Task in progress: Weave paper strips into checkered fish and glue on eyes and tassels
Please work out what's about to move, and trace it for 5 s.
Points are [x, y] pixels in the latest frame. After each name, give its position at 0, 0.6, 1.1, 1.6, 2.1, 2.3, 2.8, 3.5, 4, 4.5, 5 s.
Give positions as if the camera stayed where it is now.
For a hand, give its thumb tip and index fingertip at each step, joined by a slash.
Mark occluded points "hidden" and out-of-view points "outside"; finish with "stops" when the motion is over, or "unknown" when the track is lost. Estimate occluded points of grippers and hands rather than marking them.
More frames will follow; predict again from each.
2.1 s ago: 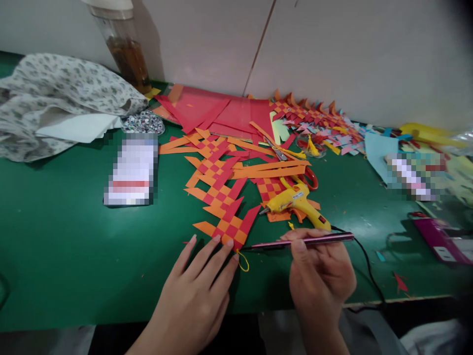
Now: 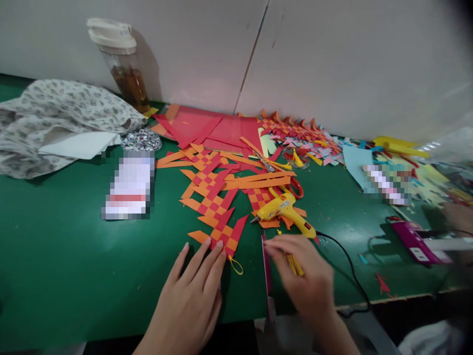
yellow hot glue gun: [284, 208] [284, 208] [284, 208] [284, 208] [284, 208] [287, 207] [269, 224] stops
left hand: [220, 280]/[229, 254] [221, 280]/[229, 253] [220, 282]/[229, 255] [220, 280]/[229, 254] [221, 280]/[228, 253] [223, 282]/[229, 254] [223, 284]/[239, 264] stops
right hand: [271, 246]/[268, 244] [241, 253]/[239, 254] [251, 253]/[249, 262] [319, 228]/[310, 229] [279, 220]/[297, 202] [284, 219]/[301, 202] [273, 234]/[284, 229] [272, 236]/[283, 238] [273, 236]/[283, 241] [272, 236]/[284, 240] [270, 237]/[285, 241]

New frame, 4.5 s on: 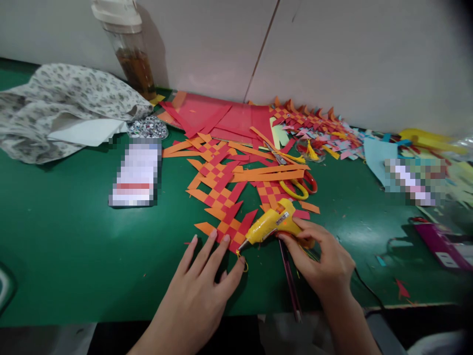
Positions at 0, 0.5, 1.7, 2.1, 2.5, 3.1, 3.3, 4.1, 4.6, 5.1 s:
purple craft knife: [289, 276] [289, 276] [289, 276] [289, 276] [284, 267] [468, 276] outside hidden hidden outside
yellow hot glue gun: [278, 221] [278, 220] [290, 224] [309, 197] stops
yellow tassel: [306, 245] [306, 245] [306, 245] [306, 245] [306, 245] [306, 237] [309, 241] [327, 263] stops
left hand: [229, 278]/[245, 260] [230, 279]/[247, 260] [229, 278]/[247, 260] [229, 279]/[248, 261] [228, 277]/[249, 260] [238, 283]/[253, 273] [227, 237]/[242, 222] [334, 105]/[325, 113] [255, 178]/[254, 174] [258, 183]/[256, 183]
right hand: [283, 232]/[297, 237] [280, 233]/[298, 238] [288, 240]/[309, 254] [305, 205]/[324, 206] [277, 248]/[274, 236] [378, 251]/[375, 233] [374, 204]/[365, 208] outside outside/[441, 178] outside/[399, 208]

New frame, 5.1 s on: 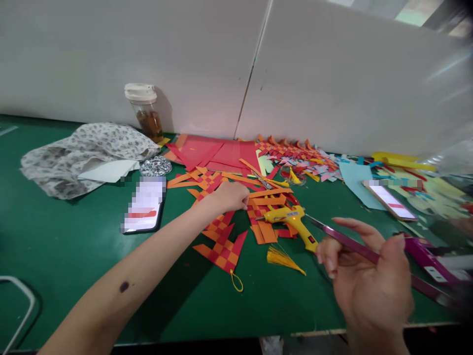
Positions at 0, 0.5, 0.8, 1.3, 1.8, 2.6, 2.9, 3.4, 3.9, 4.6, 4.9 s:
purple craft knife: [373, 257] [291, 277] [274, 277] [272, 279] [272, 278] [272, 276] [275, 276] [267, 278] [267, 277] [287, 272] [280, 280]
left hand: [246, 207]/[244, 207] [247, 257]/[242, 248] [232, 267]/[226, 255] [229, 267]/[221, 256] [229, 254]/[222, 248] [221, 246]/[218, 249] [188, 211]/[192, 212] [230, 251]/[228, 256] [228, 254]/[227, 258] [201, 220]/[200, 221] [229, 249]/[228, 250]
right hand: [400, 233]/[335, 222] [248, 252]/[267, 249] [236, 258]/[257, 252] [231, 258]/[255, 251] [233, 256]/[257, 251] [229, 261]/[253, 249] [230, 261]/[255, 250] [233, 256]/[249, 249] [233, 254]/[251, 248] [248, 239]/[270, 242] [238, 242]/[259, 249]

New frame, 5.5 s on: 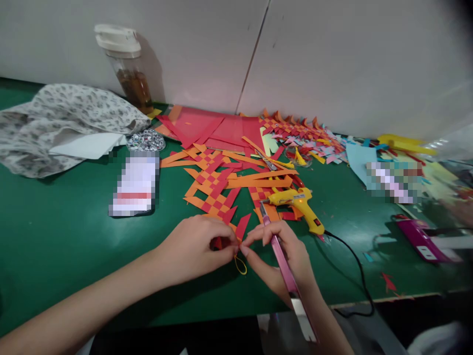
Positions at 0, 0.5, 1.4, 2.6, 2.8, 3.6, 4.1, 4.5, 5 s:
purple craft knife: [288, 276] [281, 272] [278, 273] [275, 275] [274, 275] [311, 282] [296, 262] [290, 255] [287, 244]
left hand: [234, 248]/[236, 254] [231, 250]/[232, 253] [229, 249]/[231, 256] [223, 238]/[223, 241] [220, 239]/[221, 242] [218, 259]/[218, 258] [215, 250]/[225, 248] stops
right hand: [247, 246]/[267, 246] [242, 248]/[257, 242] [242, 245]/[259, 244] [238, 249]/[258, 248] [239, 250]/[257, 248] [284, 246]/[278, 244] [263, 263]/[268, 257] [259, 259]/[263, 255] [258, 247]/[262, 247]

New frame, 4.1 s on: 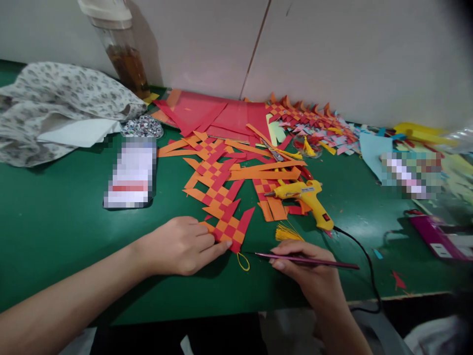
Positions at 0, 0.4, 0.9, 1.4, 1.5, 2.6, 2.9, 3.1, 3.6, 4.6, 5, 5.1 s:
purple craft knife: [305, 260] [299, 253] [296, 241] [293, 242] [293, 243] [296, 243] [294, 243] [295, 243] stops
right hand: [268, 260]/[273, 254] [264, 256]/[268, 251] [263, 244]/[267, 244] [262, 243]/[264, 245] [262, 244]/[264, 245] [264, 243]/[268, 245] [263, 244]/[266, 247] [265, 243]/[268, 246] [265, 243]/[268, 247] [265, 240]/[269, 243] stops

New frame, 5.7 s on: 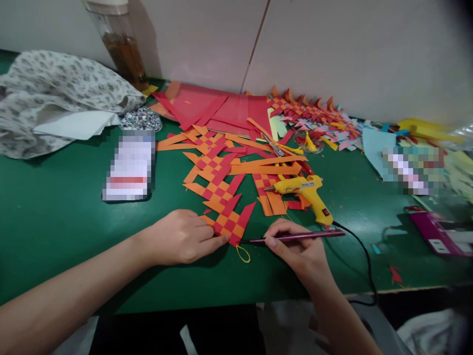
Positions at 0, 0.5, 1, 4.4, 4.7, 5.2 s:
purple craft knife: [296, 238] [297, 236] [297, 238] [314, 253] [317, 274] [312, 276]
left hand: [215, 240]/[224, 239] [215, 239]/[223, 239] [216, 240]/[224, 238] [254, 317]/[258, 308] [230, 272]/[233, 236] [225, 275]/[233, 240]
right hand: [264, 236]/[268, 240] [266, 234]/[269, 239] [265, 238]/[268, 242] [275, 244]/[278, 246] [265, 256]/[269, 257] [262, 259]/[264, 258]

